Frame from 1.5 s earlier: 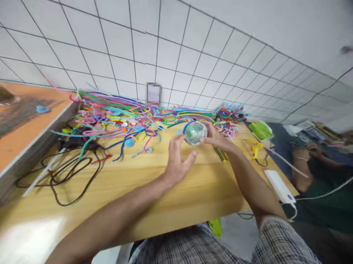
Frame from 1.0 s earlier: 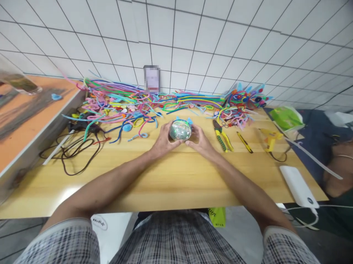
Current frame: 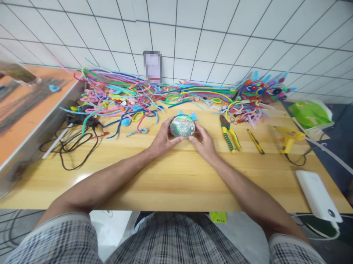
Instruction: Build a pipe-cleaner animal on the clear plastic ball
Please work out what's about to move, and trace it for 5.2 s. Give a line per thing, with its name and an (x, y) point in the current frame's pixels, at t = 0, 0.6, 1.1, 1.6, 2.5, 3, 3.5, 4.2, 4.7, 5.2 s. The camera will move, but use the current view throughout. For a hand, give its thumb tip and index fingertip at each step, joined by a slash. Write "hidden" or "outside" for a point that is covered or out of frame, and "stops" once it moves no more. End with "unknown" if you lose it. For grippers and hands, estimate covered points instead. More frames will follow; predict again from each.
clear plastic ball with blue pipe-cleaner rim: (182, 126) (183, 127) (183, 129) (178, 123) (168, 114) (189, 132) (188, 136) stops
yellow and green pliers: (229, 133) (229, 133) (229, 133) (227, 131) (186, 140) (186, 114) (192, 148) (188, 121) (187, 121) (186, 116)
left hand: (184, 139)/(175, 117) (184, 140)/(175, 118) (185, 143)/(177, 118) (183, 134)/(171, 114) (175, 122)/(159, 107) (191, 149)/(182, 122) (189, 150)/(183, 126) (187, 150)/(181, 128) (185, 150)/(183, 127) (188, 150)/(180, 125)
right hand: (188, 136)/(191, 123) (189, 136)/(192, 123) (190, 140)/(193, 126) (231, 130)/(228, 130) (194, 146)/(194, 137) (190, 135)/(193, 130) (195, 181)/(197, 181) (195, 148)/(195, 141) (198, 146)/(198, 145) (189, 148)/(194, 127)

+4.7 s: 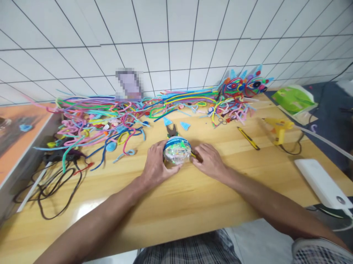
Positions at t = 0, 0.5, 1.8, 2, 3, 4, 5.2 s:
clear plastic ball with blue pipe-cleaner rim: (177, 151) (176, 148) (175, 143) stops
yellow and green pliers: (174, 133) (174, 149) stops
left hand: (178, 163)/(171, 141) (181, 163)/(168, 138) (179, 159)/(165, 132) (178, 157)/(166, 134) (178, 161)/(165, 133) (178, 157)/(167, 136) outside/(257, 219)
right hand: (192, 156)/(192, 154) (182, 161)/(183, 138) (181, 155)/(183, 132) (180, 156)/(183, 132) (181, 155)/(184, 133) (181, 154)/(182, 133) (221, 197)/(221, 191)

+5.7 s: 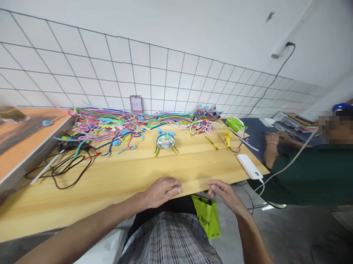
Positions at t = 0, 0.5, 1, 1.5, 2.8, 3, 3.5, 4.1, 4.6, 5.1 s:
light blue pipe-cleaner triangle: (172, 133) (172, 133) (172, 133) (174, 132) (181, 160) (182, 158) (180, 159) (169, 140) (157, 105) (158, 104)
yellow hot glue gun: (227, 137) (227, 137) (227, 137) (227, 137) (227, 137) (227, 137) (227, 137) (223, 120) (193, 106) (187, 109)
left hand: (182, 190)/(182, 190) (189, 177)/(180, 182) (184, 175)/(176, 184) (185, 176)/(177, 184) (183, 161)/(181, 166) (184, 162)/(182, 166) (181, 162)/(179, 167) (172, 144)/(168, 149) (162, 109)/(159, 113) (163, 106)/(159, 114)
right hand: (211, 185)/(206, 185) (208, 159)/(207, 162) (194, 141)/(194, 144) (175, 134)/(177, 134) (184, 160)/(185, 163) (186, 159)/(185, 163) (215, 146)/(215, 146) (218, 122)/(217, 124) (186, 112)/(186, 111) (180, 115)/(180, 115)

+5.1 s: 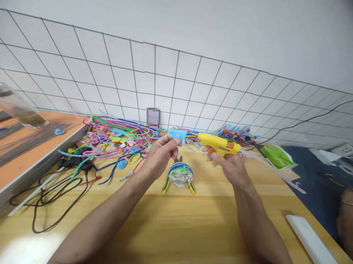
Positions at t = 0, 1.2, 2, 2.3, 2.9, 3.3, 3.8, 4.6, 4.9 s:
yellow hot glue gun: (220, 144) (219, 145) (219, 145) (219, 145) (217, 146) (218, 146) (217, 146) (215, 146) (213, 149)

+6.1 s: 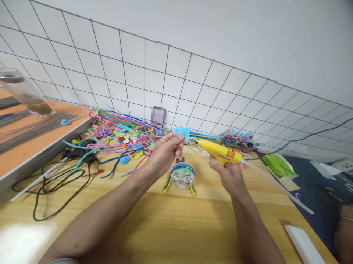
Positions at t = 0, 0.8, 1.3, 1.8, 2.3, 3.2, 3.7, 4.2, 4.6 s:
light blue pipe-cleaner triangle: (183, 133) (182, 133) (183, 134) (180, 135) (170, 161) (174, 166) (172, 165) (184, 170) (200, 170)
yellow hot glue gun: (220, 152) (249, 151) (267, 180) (262, 187) stops
left hand: (188, 135)/(179, 142) (189, 136)/(176, 142) (190, 141)/(176, 144) (181, 138)/(173, 143) (170, 164)/(162, 168) (176, 170)/(170, 170) (176, 169)/(166, 168) (182, 175)/(174, 171) (194, 170)/(190, 167)
right hand: (209, 158)/(211, 160) (235, 157)/(231, 154) (260, 182)/(261, 183) (246, 194)/(250, 190) (180, 187)/(191, 162) (178, 185)/(188, 164) (178, 185)/(187, 163) (194, 177)/(194, 163) (197, 170)/(199, 170)

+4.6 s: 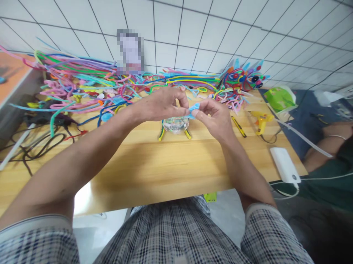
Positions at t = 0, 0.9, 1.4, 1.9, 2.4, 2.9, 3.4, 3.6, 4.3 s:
left hand: (186, 112)/(181, 109) (176, 137)/(171, 111) (178, 139)/(169, 109) (178, 138)/(168, 111) stops

